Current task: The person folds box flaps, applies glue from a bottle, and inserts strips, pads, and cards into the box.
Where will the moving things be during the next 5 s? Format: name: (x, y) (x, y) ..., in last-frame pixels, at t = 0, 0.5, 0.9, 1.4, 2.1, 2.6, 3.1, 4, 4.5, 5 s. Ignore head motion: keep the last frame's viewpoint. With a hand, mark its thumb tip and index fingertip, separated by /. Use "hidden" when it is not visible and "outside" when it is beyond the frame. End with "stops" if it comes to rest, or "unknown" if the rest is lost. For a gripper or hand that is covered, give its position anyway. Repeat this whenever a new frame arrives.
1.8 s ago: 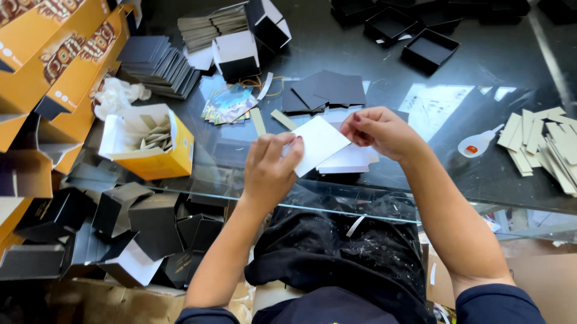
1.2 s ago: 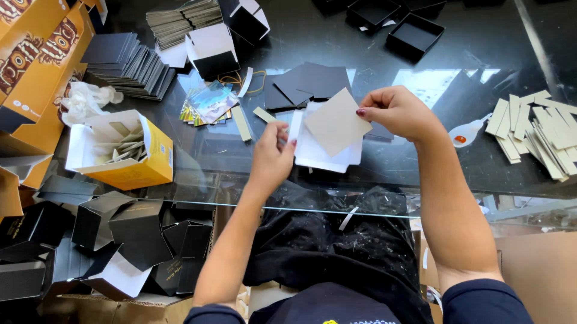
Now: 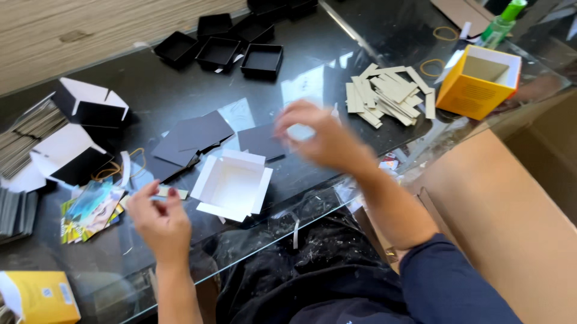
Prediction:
black and white folding box: (233, 185) (233, 185) (233, 185) (235, 194) (237, 197) (236, 195) (244, 189) (244, 196) (244, 199) (249, 200)
square white pad: (234, 185) (234, 185) (234, 185) (238, 193) (237, 198) (236, 196) (245, 189) (246, 199) stops
cardboard strip: hidden hidden (355, 84) (412, 43) (252, 214) hidden hidden hidden hidden hidden
cardboard strip: hidden hidden hidden hidden hidden hidden hidden (309, 81) (229, 188) (228, 185)
left hand: (172, 189)/(160, 182) (185, 200)/(171, 196) (254, 225)/(221, 204) (249, 226)/(230, 218) (245, 231)/(243, 213) (247, 234)/(248, 224) (234, 235)/(248, 224) (238, 238)/(242, 238) (243, 236)/(249, 228) (240, 252)/(225, 219)
right hand: (282, 138)/(276, 139) (369, 98)/(372, 94) (367, 97)/(369, 96) (392, 63)/(407, 65) (267, 200)/(268, 203) (273, 210)/(258, 205) (381, 105)/(378, 106) (327, 93)/(321, 84) (247, 181)/(247, 182) (240, 183)/(230, 169)

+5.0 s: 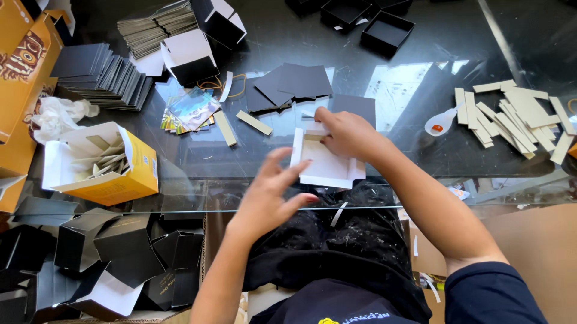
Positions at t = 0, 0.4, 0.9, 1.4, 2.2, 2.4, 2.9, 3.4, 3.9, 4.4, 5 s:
black and white folding box: (326, 158) (318, 154) (318, 150) (321, 151) (315, 153) (314, 151) (317, 150) (315, 148) (323, 149) stops
square white pad: (325, 160) (319, 158) (320, 154) (320, 155) (315, 154) (314, 151) (317, 154) (315, 154) (319, 156) (322, 158) (325, 157)
cardboard strip: (254, 122) (254, 122) (254, 122) (254, 122) (254, 122) (254, 122) (254, 122) (254, 122) (249, 111) (305, 142) (311, 134)
cardboard strip: (314, 137) (330, 136) (336, 141) (338, 145) (333, 136) (333, 134) (336, 137) hidden hidden hidden hidden
cardboard strip: hidden hidden hidden (332, 126) (322, 173) (321, 172) hidden hidden hidden hidden hidden
left hand: (312, 198)/(309, 163) (220, 148)/(213, 144) (217, 133)/(213, 134) (323, 211)/(312, 164) (313, 187)/(312, 167) (310, 188)/(315, 175) (308, 183)/(317, 178) (314, 186)/(313, 180) (314, 183)/(316, 177) (317, 187)/(314, 182) (319, 181)/(314, 184)
right hand: (325, 140)/(322, 123) (337, 145)/(338, 119) (329, 114)/(331, 99) (348, 130)/(341, 129) (340, 165)/(341, 169) (333, 164)/(342, 168) (341, 175)/(345, 176) (333, 182)/(326, 159) (268, 121)/(264, 115) (323, 142)/(322, 146) (337, 145)/(325, 142)

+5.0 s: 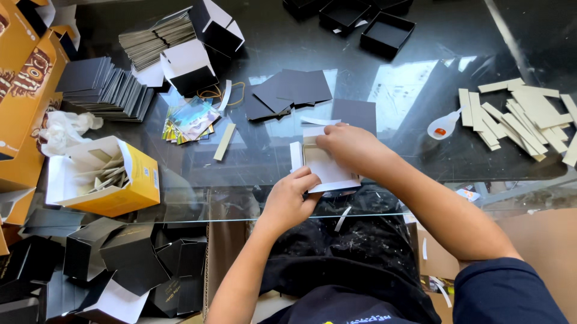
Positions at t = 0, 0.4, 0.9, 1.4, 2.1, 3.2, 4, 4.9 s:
cardboard strip: (311, 141) (311, 143) (344, 98) (337, 101) (320, 157) (326, 178) (324, 186) hidden
left hand: (319, 190)/(314, 193) (322, 194)/(319, 193) (308, 154)/(300, 139) (305, 153)/(283, 136) (296, 168)/(282, 148) (312, 203)/(308, 186) (310, 201)/(320, 182) (314, 193)/(315, 190)
right hand: (338, 152)/(326, 148) (335, 151)/(324, 149) (348, 106)/(347, 106) (344, 108)/(345, 110) (338, 160)/(332, 162) (349, 177)/(343, 180) (343, 183)/(345, 185) (355, 184)/(348, 181)

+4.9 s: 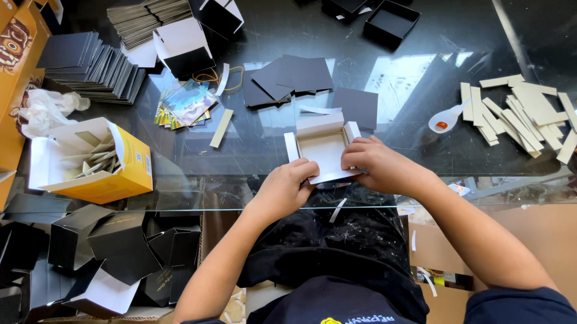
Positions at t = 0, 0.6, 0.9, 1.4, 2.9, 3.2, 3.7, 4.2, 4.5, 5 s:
black and white folding box: (323, 148) (321, 146) (321, 148) (321, 146) (328, 158) (327, 159) (327, 157) (328, 154) (329, 155) (329, 167)
square white pad: (323, 154) (320, 151) (321, 149) (321, 150) (326, 162) (326, 161) (327, 157) (328, 155) (329, 160) (326, 171)
left hand: (312, 184)/(314, 181) (317, 175)/(316, 179) (313, 171)/(315, 167) (314, 169)/(313, 171) (324, 203)/(314, 188) (310, 199)/(310, 195) (315, 183)/(323, 176) (315, 178)/(314, 173) (318, 193)/(315, 191) (318, 203)/(315, 200)
right hand: (353, 176)/(346, 173) (348, 164)/(338, 159) (345, 161)/(334, 156) (341, 165)/(334, 160) (344, 191)/(338, 163) (344, 208)/(351, 180) (343, 166)/(355, 176) (341, 174)/(342, 170) (347, 184)/(350, 178) (356, 191)/(352, 179)

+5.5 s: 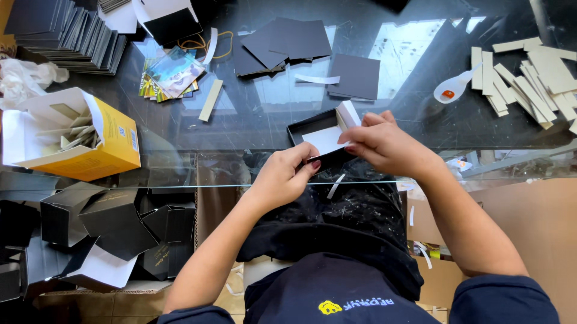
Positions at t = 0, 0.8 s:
left hand: (315, 165)/(316, 162) (325, 177)/(319, 168)
right hand: (347, 146)/(347, 147) (346, 159)/(344, 153)

